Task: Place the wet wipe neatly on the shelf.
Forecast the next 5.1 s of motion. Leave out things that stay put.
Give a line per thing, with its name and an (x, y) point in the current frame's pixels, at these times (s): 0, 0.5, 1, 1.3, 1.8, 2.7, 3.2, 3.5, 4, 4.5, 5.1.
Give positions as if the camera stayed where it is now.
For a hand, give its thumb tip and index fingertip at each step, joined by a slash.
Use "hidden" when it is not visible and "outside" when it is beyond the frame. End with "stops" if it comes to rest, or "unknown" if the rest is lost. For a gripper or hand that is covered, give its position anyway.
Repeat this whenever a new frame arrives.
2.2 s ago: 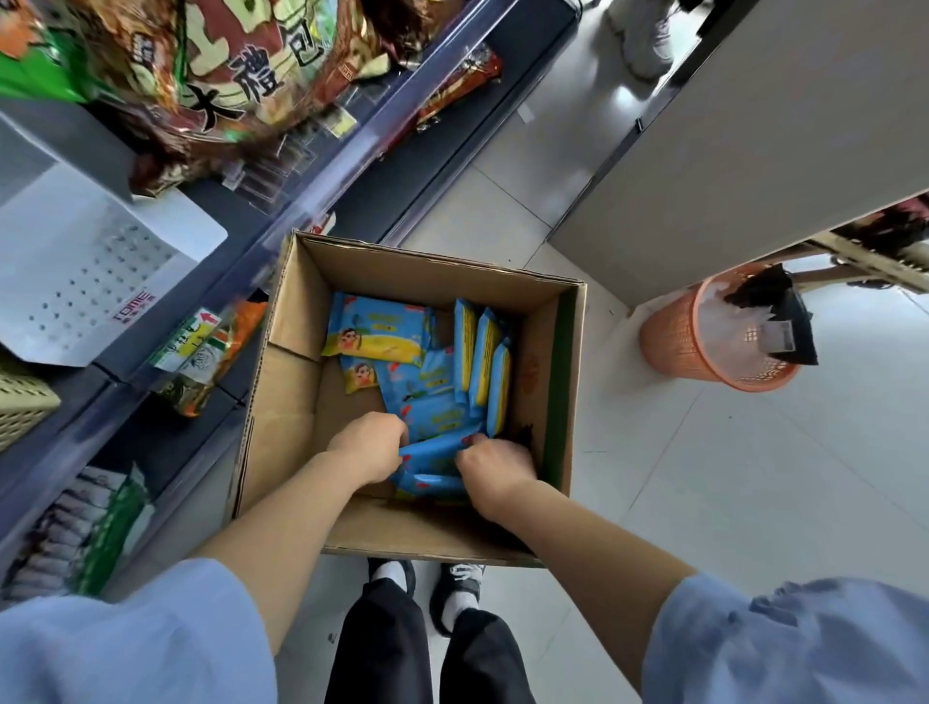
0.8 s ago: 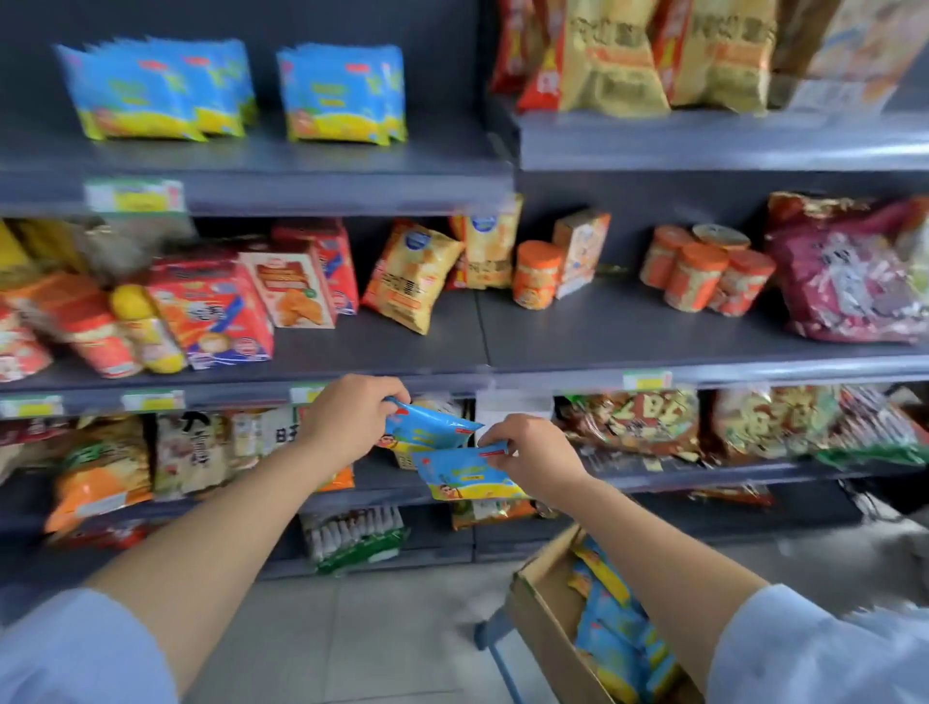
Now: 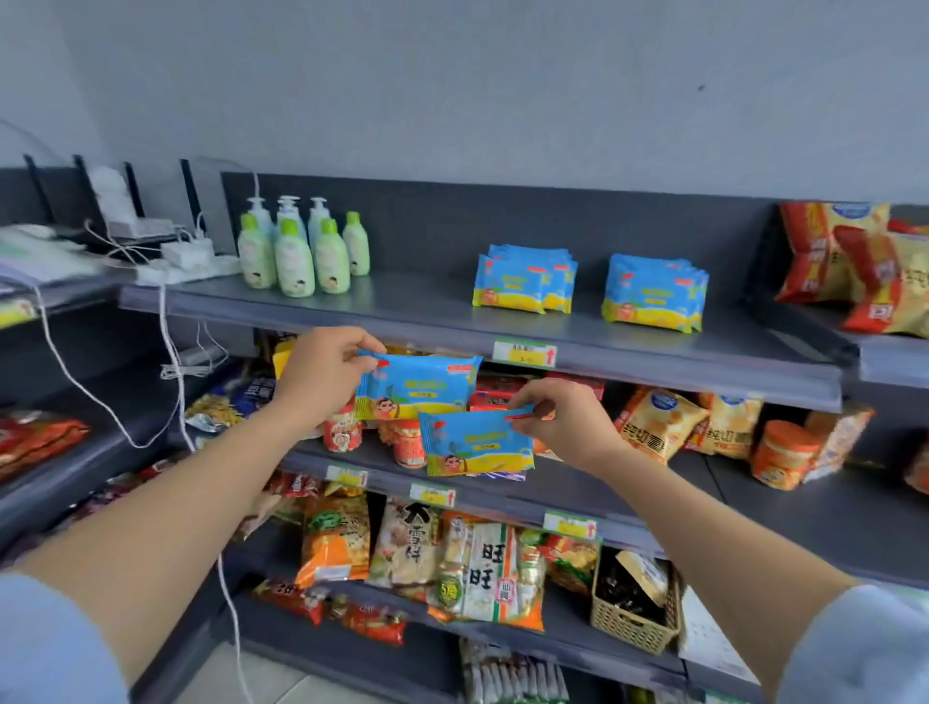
blue wet wipe pack: (418, 386) (399, 290) (412, 256) (420, 246) (435, 253) (441, 255) (438, 245) (435, 241) hidden hidden hidden
blue wet wipe pack: (476, 441) (445, 320) (435, 279) (425, 264) (427, 261) (433, 264) (433, 260) stops
left hand: (369, 359)/(380, 356) (358, 267)/(367, 264) (380, 239)/(388, 236) (396, 232)/(402, 229) (416, 240)/(420, 236) (417, 240)/(420, 236) (413, 227)/(414, 240) (425, 253)/(419, 245) (420, 246)/(416, 241) (419, 244)/(417, 238) (426, 237)/(427, 220)
right hand: (514, 424)/(511, 413) (478, 305)/(478, 293) (463, 268)/(463, 261) (446, 255)/(447, 247) (448, 251)/(449, 243) (454, 254)/(457, 250) (453, 251)/(457, 246) (457, 252)/(461, 247) (460, 248)/(461, 243) (461, 247)/(461, 241) (464, 242)/(463, 224)

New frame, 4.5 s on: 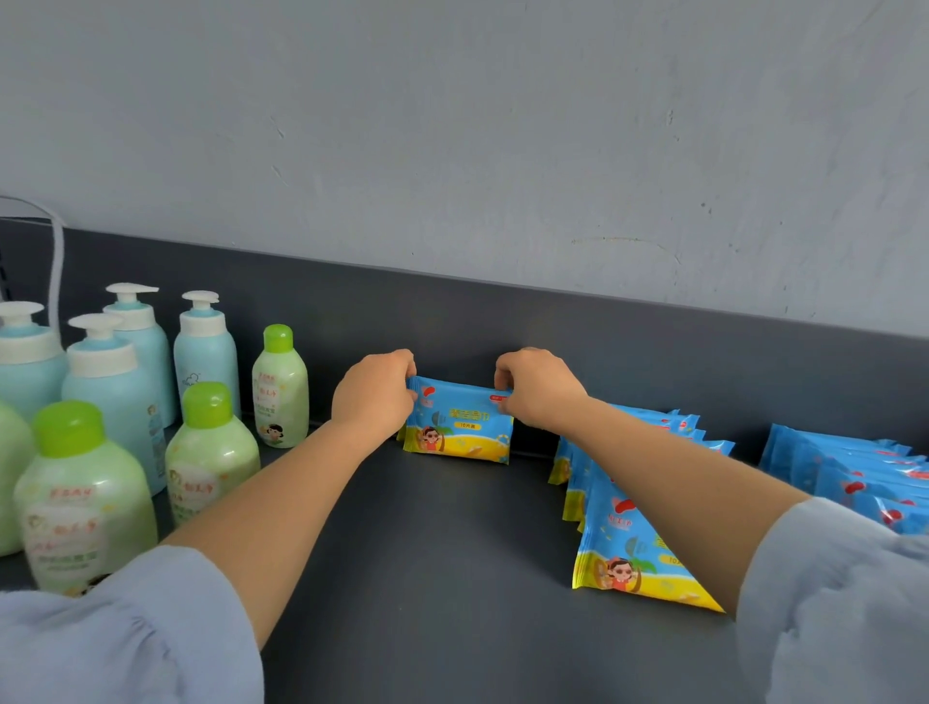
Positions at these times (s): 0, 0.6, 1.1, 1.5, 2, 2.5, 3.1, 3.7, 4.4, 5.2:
left hand: (413, 386)/(409, 374) (434, 383)/(434, 346) (555, 377)/(556, 341) outside unknown
right hand: (500, 398)/(498, 386) (513, 398)/(506, 357) (674, 413)/(666, 362) outside unknown

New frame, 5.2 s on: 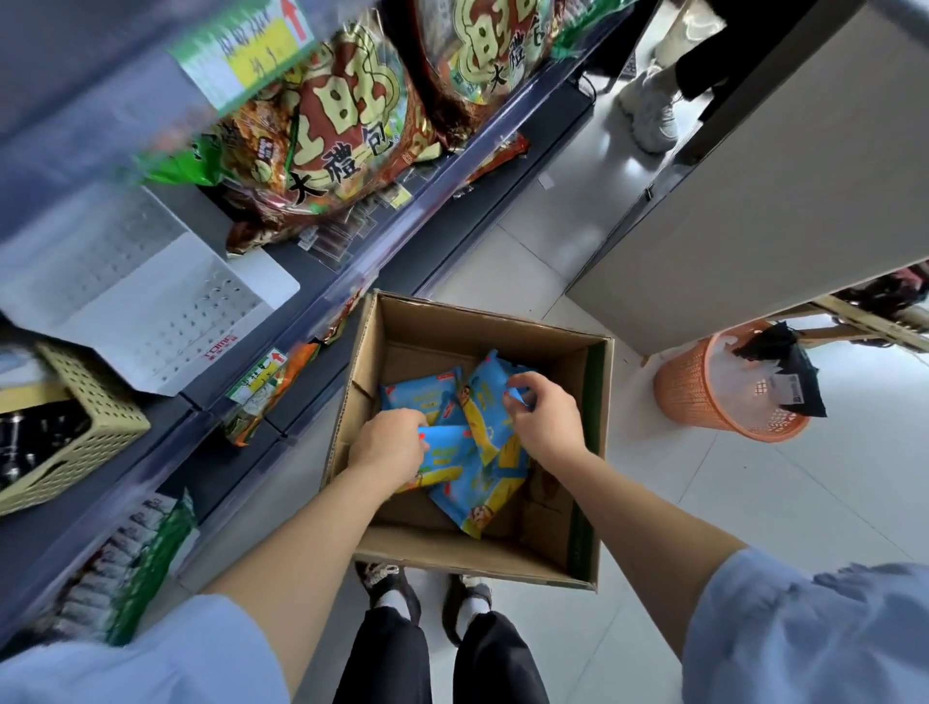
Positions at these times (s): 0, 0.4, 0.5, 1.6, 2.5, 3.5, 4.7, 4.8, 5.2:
blue wet wipe pack: (438, 453) (404, 445) (355, 444) hidden hidden hidden hidden hidden hidden
blue wet wipe pack: (489, 404) (471, 376) (456, 373) hidden hidden hidden hidden hidden hidden
left hand: (422, 435)/(422, 428) (375, 426)/(371, 418) (315, 436)/(312, 428) unknown
right hand: (508, 391)/(508, 379) (498, 374)/(490, 349) (482, 363)/(469, 345) unknown

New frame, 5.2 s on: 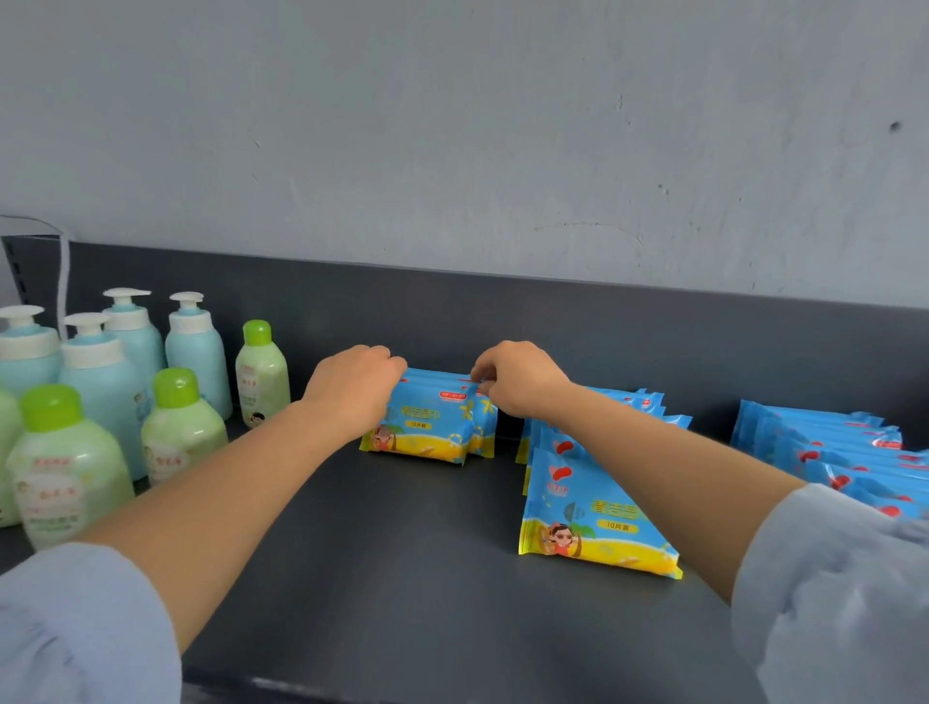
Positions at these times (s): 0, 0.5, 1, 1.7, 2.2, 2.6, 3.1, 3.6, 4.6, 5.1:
left hand: (384, 388)/(395, 369) (398, 378)/(406, 363) (467, 437)/(454, 418) outside unknown
right hand: (485, 382)/(471, 375) (511, 377)/(500, 356) (646, 434)/(625, 405) outside unknown

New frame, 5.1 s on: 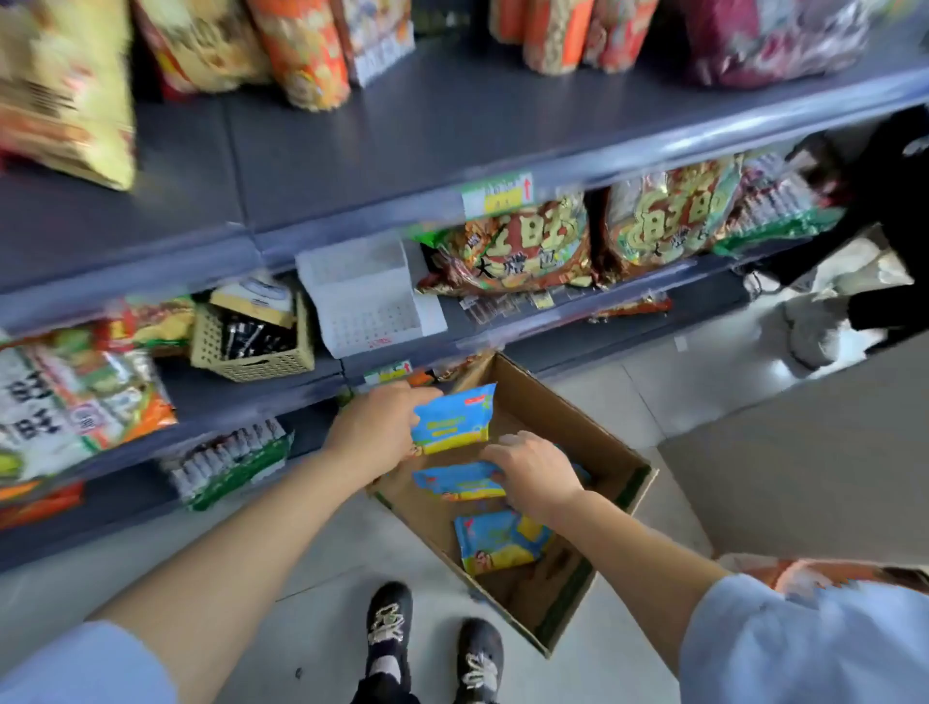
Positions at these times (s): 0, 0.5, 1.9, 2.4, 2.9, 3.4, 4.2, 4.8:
blue wet wipe pack: (451, 418) (70, 397) hidden hidden hidden hidden hidden hidden
blue wet wipe pack: (462, 480) (199, 447) hidden hidden hidden hidden outside outside
left hand: (411, 416)/(440, 389) outside unknown
right hand: (492, 467)/(483, 455) (216, 416)/(200, 391) unknown

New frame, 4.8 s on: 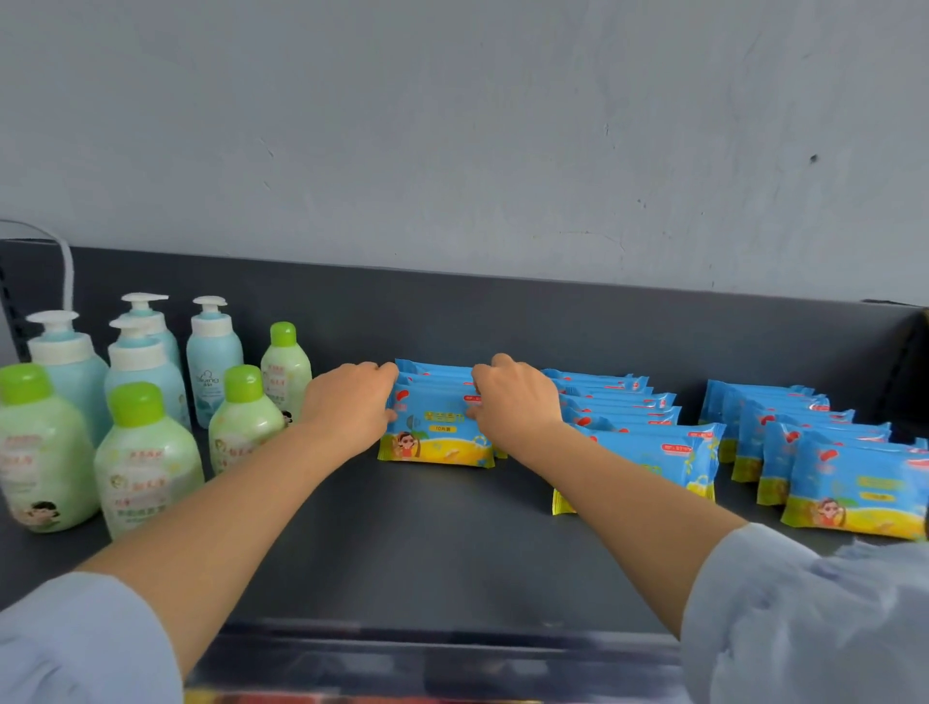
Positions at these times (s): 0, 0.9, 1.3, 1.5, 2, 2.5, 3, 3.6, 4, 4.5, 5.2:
left hand: (403, 398)/(394, 370) (652, 427)/(634, 384) outside outside outside outside outside outside outside outside outside
right hand: (470, 397)/(477, 380) (743, 471)/(749, 423) outside outside unknown

